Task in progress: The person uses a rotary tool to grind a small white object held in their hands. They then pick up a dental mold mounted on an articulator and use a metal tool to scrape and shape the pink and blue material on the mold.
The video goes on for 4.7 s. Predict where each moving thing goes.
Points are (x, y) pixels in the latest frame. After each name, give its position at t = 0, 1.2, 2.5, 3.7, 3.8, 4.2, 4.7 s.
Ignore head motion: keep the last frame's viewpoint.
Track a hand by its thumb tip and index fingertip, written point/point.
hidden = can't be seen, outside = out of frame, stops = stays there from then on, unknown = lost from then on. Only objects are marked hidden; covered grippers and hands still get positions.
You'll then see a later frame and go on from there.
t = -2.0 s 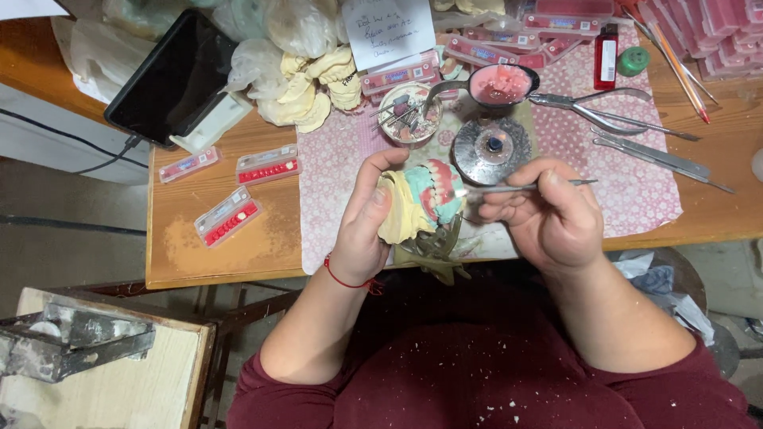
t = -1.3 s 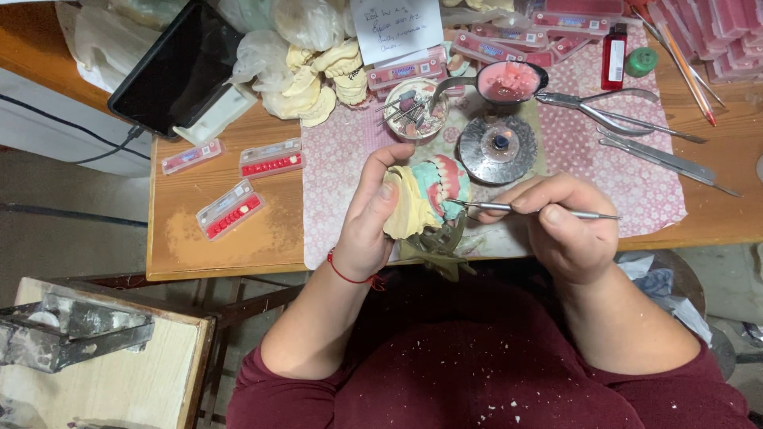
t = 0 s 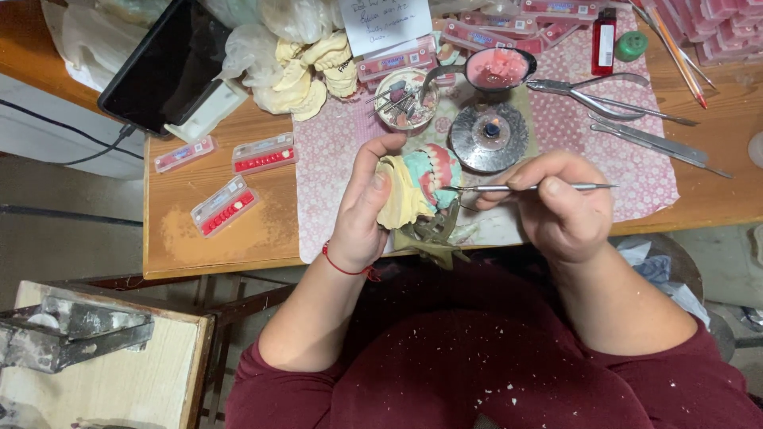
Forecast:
dental mold on brass articulator: (420, 197) (417, 198) (415, 192) (358, 237) (361, 240) (379, 223) (377, 243)
metal wax carving tool: (528, 187) (514, 163) (612, 97) (456, 231) (455, 229) (478, 214) (470, 223)
left hand: (385, 175)/(402, 141) (378, 176)/(403, 143) (375, 175)/(395, 139) (394, 271)/(293, 240) (384, 285)/(297, 249) (362, 237)/(329, 206) (342, 212)/(356, 168)
right hand: (544, 189)/(515, 186) (541, 160)/(502, 156) (616, 85)/(599, 83) (381, 313)/(432, 267) (374, 309)/(430, 272) (394, 301)/(456, 261) (402, 311)/(458, 267)

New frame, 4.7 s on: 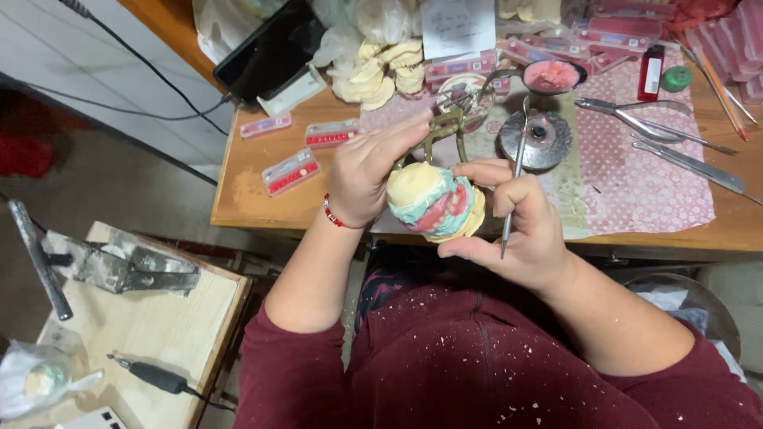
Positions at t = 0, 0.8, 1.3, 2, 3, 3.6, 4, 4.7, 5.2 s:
dental mold on brass articulator: (434, 188) (434, 143) (442, 135) (439, 128) stops
metal wax carving tool: (516, 176) (522, 195) (609, 169) (550, 195) (500, 211) (504, 196) (513, 195) (496, 195) (496, 207)
left hand: (409, 159)/(425, 128) (430, 123)/(421, 92) (445, 118)/(443, 71) (460, 195)/(436, 170) (446, 199)/(442, 177) (447, 197)/(442, 176) (447, 194)/(441, 171) (448, 193)/(435, 183) (447, 194)/(434, 184)
right hand: (446, 249)/(501, 213) (480, 244)/(505, 186) (597, 162)/(586, 142) (532, 192)/(527, 174) (478, 201)/(491, 210) (474, 191)/(494, 198) (488, 189)/(512, 196) (470, 191)/(492, 200) (468, 200)/(485, 206)

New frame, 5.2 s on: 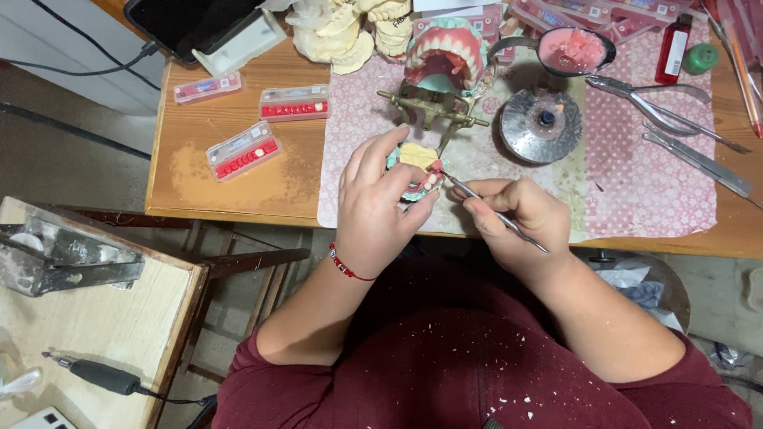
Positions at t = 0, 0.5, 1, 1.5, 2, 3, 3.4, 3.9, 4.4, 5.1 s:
dental mold on brass articulator: (432, 110) (431, 111) (431, 109) (431, 109) (425, 107) (407, 91) (406, 89) stops
metal wax carving tool: (492, 211) (501, 216) (507, 207) (500, 222) (494, 200) (504, 179) (486, 181) (475, 184) (676, 15) (692, 112)
left hand: (434, 190)/(420, 179) (434, 188)/(420, 179) (433, 189)/(420, 180) (434, 193)/(419, 181) (435, 195)/(417, 182) (425, 186)/(402, 147) (425, 185)/(404, 147) (424, 184)/(404, 145) (422, 185)/(402, 152) (425, 188)/(404, 146)
right hand: (460, 201)/(480, 209) (468, 201)/(487, 214) (475, 204)/(493, 220) (474, 208)/(491, 221) (459, 184)/(477, 196) (468, 188)/(483, 202) (458, 193)/(468, 204) (461, 196)/(471, 205) (617, 29)/(653, 38) (664, 147)/(679, 123)

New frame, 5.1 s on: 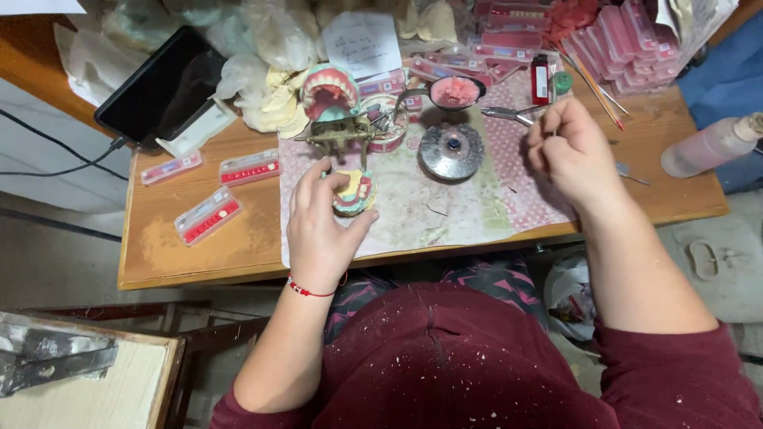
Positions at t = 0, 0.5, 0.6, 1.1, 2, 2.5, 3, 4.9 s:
metal wax carving tool: (553, 119) (513, 144) (522, 145) (519, 174) stops
left hand: (372, 215)/(346, 182) (372, 217)/(345, 182) (373, 216)/(345, 181) (372, 214)/(344, 178) (369, 215)/(343, 181) (371, 216)/(343, 180) (367, 209)/(333, 156) (146, 398)/(153, 405)
right hand: (546, 148)/(547, 128) (511, 180)/(509, 156) (524, 180)/(526, 151) (502, 177)/(504, 164) (419, 116)/(428, 127) (479, 115)/(480, 109) (492, 64)/(491, 53) (530, 245)/(517, 250)

